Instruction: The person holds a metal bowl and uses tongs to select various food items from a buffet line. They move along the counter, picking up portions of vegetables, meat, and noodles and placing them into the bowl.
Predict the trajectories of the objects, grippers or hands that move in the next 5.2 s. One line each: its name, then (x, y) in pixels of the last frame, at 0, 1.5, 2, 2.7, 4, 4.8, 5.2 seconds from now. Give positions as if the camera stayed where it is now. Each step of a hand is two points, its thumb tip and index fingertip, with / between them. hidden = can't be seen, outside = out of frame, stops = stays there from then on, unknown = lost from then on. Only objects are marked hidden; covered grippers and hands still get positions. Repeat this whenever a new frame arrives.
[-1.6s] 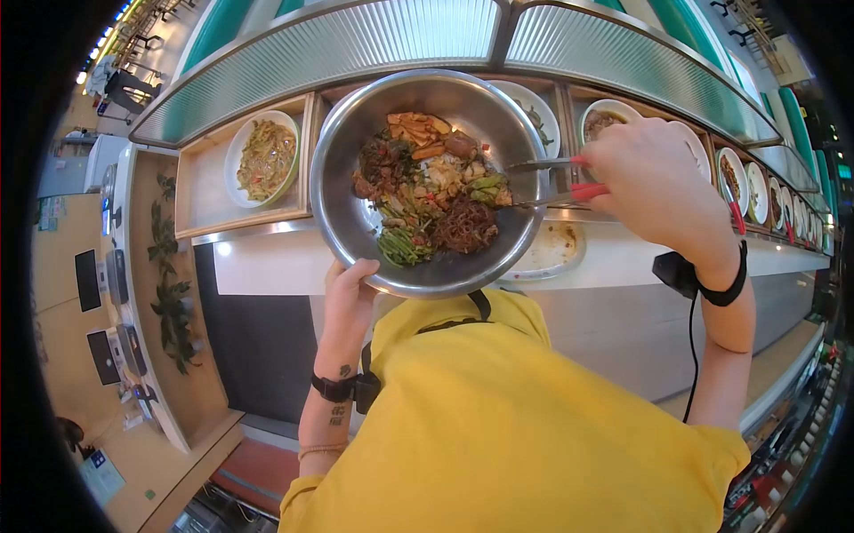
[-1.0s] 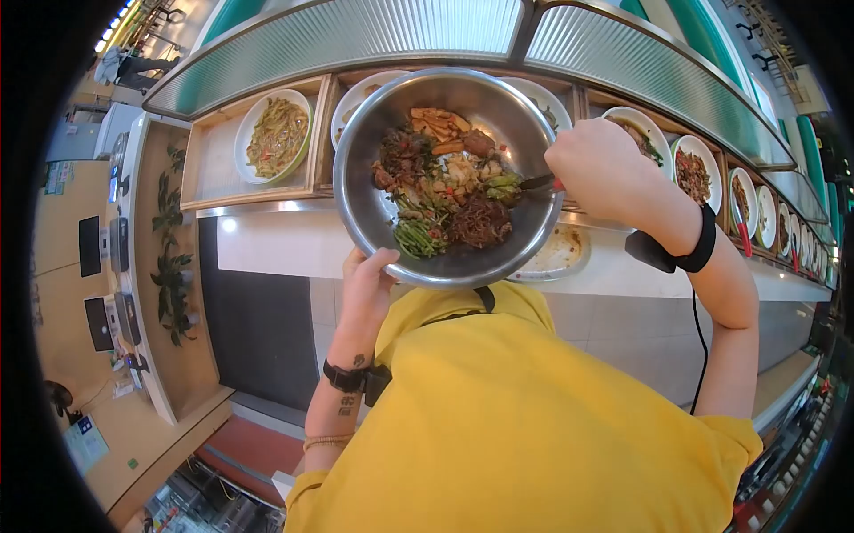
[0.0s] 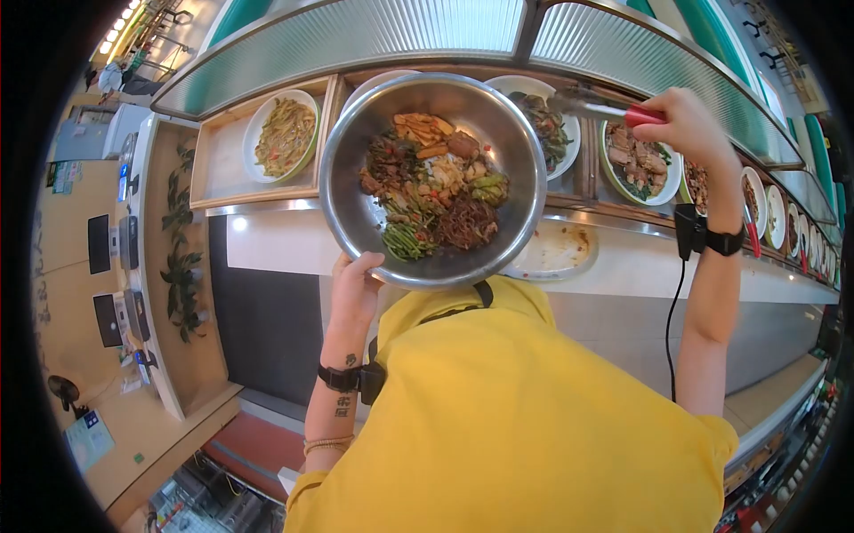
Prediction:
stainless steel bowl: (432, 180) (453, 183) (467, 192) (447, 190) (443, 195) stops
red-handled metal tongs: (619, 113) (651, 169) (649, 163) (640, 164) (554, 112) (599, 160) (576, 136)
portion of green vegetables: (488, 189) (511, 189) (521, 200) (501, 198) stops
chunk of braised pork: (462, 144) (490, 142) (502, 158) (481, 156) stops
left hand: (378, 254)/(375, 236) (405, 261)/(405, 240) (422, 259)/(417, 238) (396, 241)/(400, 233) (370, 238)/(381, 229) stops
right hand: (639, 133)/(648, 120) (654, 191)/(663, 181) (652, 187)/(662, 177) (642, 186)/(656, 175) (559, 126)/(568, 126) (607, 184)/(616, 164) (580, 159)/(592, 139)

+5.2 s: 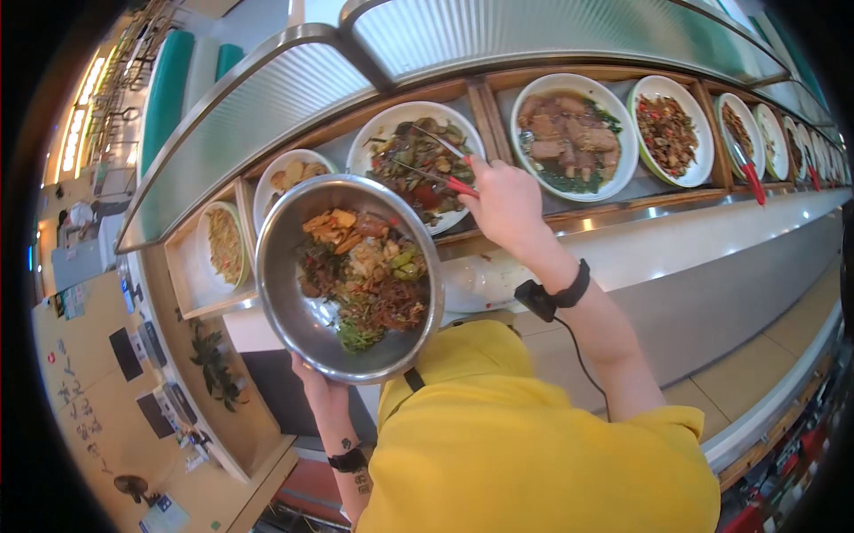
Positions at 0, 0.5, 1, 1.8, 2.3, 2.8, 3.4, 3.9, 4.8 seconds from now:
red-handled metal tongs: (451, 171) (501, 197) (390, 313) (374, 297) (366, 271) (417, 140) (458, 135) (533, 216) (581, 260)
portion of green vegetables: (407, 263) (409, 261) (398, 274) (351, 308) (331, 293) (337, 175) hidden hidden hidden
chunk of braised pork: (372, 225) (373, 226) (361, 239) (347, 253) (347, 253) (362, 241) (367, 236) (356, 244) (371, 235)
left hand: (294, 352)/(309, 334) (288, 351)/(306, 330) (289, 349)/(309, 332) (292, 348)/(316, 333) (292, 349)/(314, 333) (290, 349)/(309, 332) (297, 348)/(315, 333) (304, 349)/(322, 340) (319, 354)/(323, 345)
right hand: (466, 199)/(476, 164) (517, 237)/(534, 186) (426, 325)/(419, 302) (393, 303)/(392, 286) (385, 280)/(384, 243) (454, 150)/(461, 113) (487, 173)/(494, 124) (552, 272)/(579, 210) (582, 309)/(616, 260)

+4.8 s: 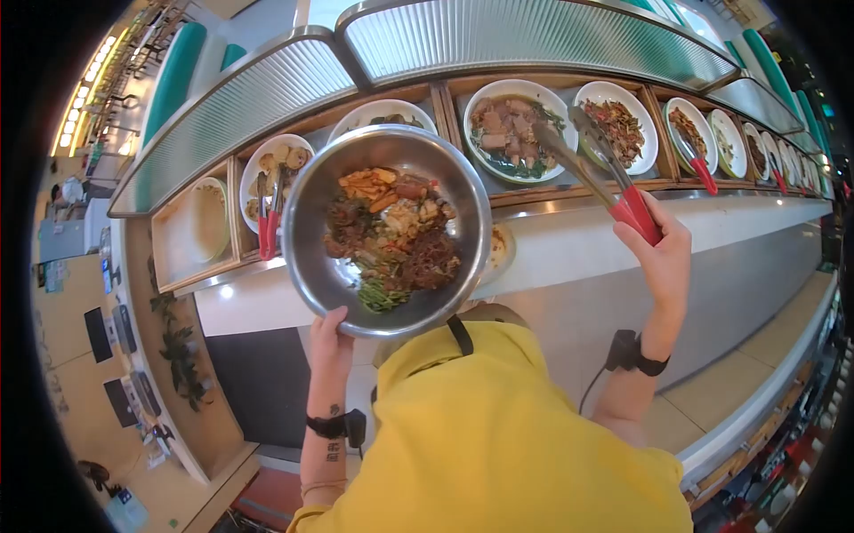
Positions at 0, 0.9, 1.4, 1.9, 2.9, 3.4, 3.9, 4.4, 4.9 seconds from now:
stainless steel bowl: (386, 231) (377, 234) (375, 232) (378, 231) (383, 227) (384, 225) (388, 228) (526, 213) (565, 200)
red-handled metal tongs: (612, 191) (425, 196) (416, 190) (441, 168) (587, 128) (699, 235) (718, 235) (730, 210) (726, 216)
chunk of braised pork: (412, 188) (380, 199) (375, 194) (360, 173) hidden hidden hidden hidden hidden
left hand: (340, 308)/(344, 300) (344, 305)/(352, 296) (350, 307)/(357, 296) (316, 304)/(338, 289) (341, 311)/(351, 292) (350, 306)/(351, 291) (360, 314)/(358, 297) (501, 304)/(490, 287) (539, 286)/(525, 265)
right hand: (618, 226)/(636, 193) (453, 214)/(466, 198) (440, 208)/(455, 192) (481, 186)/(485, 164) (603, 154)/(607, 136) (702, 261)/(696, 250) (719, 258)/(714, 245) (737, 242)/(735, 221) (740, 243)/(742, 207)

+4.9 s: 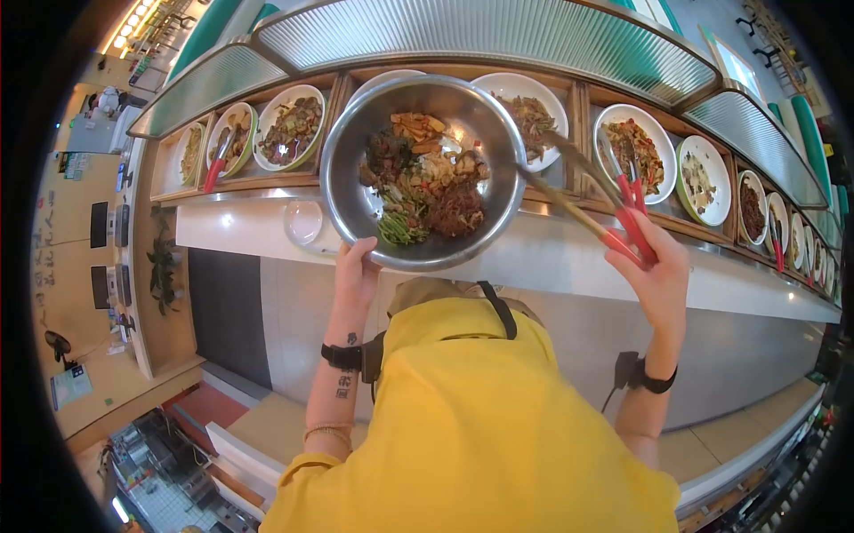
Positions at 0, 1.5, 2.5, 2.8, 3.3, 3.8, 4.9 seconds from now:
red-handled metal tongs: (598, 213) (505, 158) (606, 92) (612, 96) (499, 162) (490, 157) (562, 98)
right hand: (614, 251)/(632, 209) (533, 168)/(539, 156) (622, 114)/(630, 104) (632, 123)/(637, 109) (525, 178)/(538, 163) (513, 166)/(525, 153) (583, 114)/(596, 101)

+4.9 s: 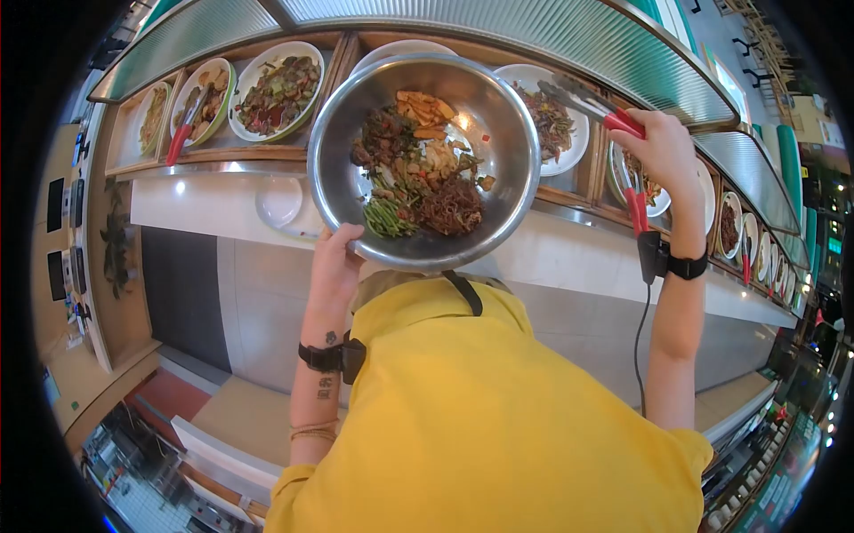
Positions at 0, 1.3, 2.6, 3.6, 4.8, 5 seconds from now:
red-handled metal tongs: (596, 111) (496, 148) (507, 155) (610, 135) (596, 248) (597, 221)
right hand: (617, 134)/(628, 121) (523, 150)/(531, 139) (534, 161)/(544, 155) (620, 163)/(638, 159) (599, 271)/(623, 219) (605, 267)/(627, 213)

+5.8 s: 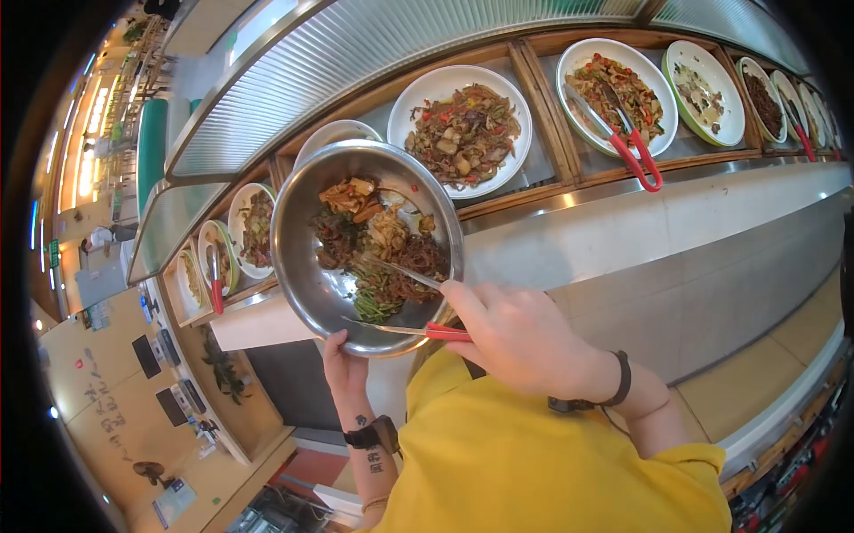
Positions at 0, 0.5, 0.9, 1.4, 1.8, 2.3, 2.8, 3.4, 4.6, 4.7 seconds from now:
red-handled metal tongs: (430, 309) (439, 316) (467, 333) (437, 360) (418, 361) (444, 354) (485, 306) (471, 292) (458, 285) (459, 284)
left hand: (343, 332)/(343, 313) (340, 333)/(341, 317) (342, 329)/(345, 316) (350, 333)/(350, 316) (346, 333)/(347, 316) (332, 326)/(343, 310) (317, 337)/(324, 313) (315, 339)/(319, 313) (321, 341)/(327, 311) (320, 339)/(326, 310)
right hand: (458, 347)/(455, 290) (466, 344)/(468, 305) (494, 364)/(498, 319) (464, 391)/(471, 344) (443, 395)/(452, 348) (469, 385)/(480, 333) (512, 329)/(522, 283) (498, 320)/(505, 270) (480, 315)/(503, 271) (480, 314)/(503, 270)

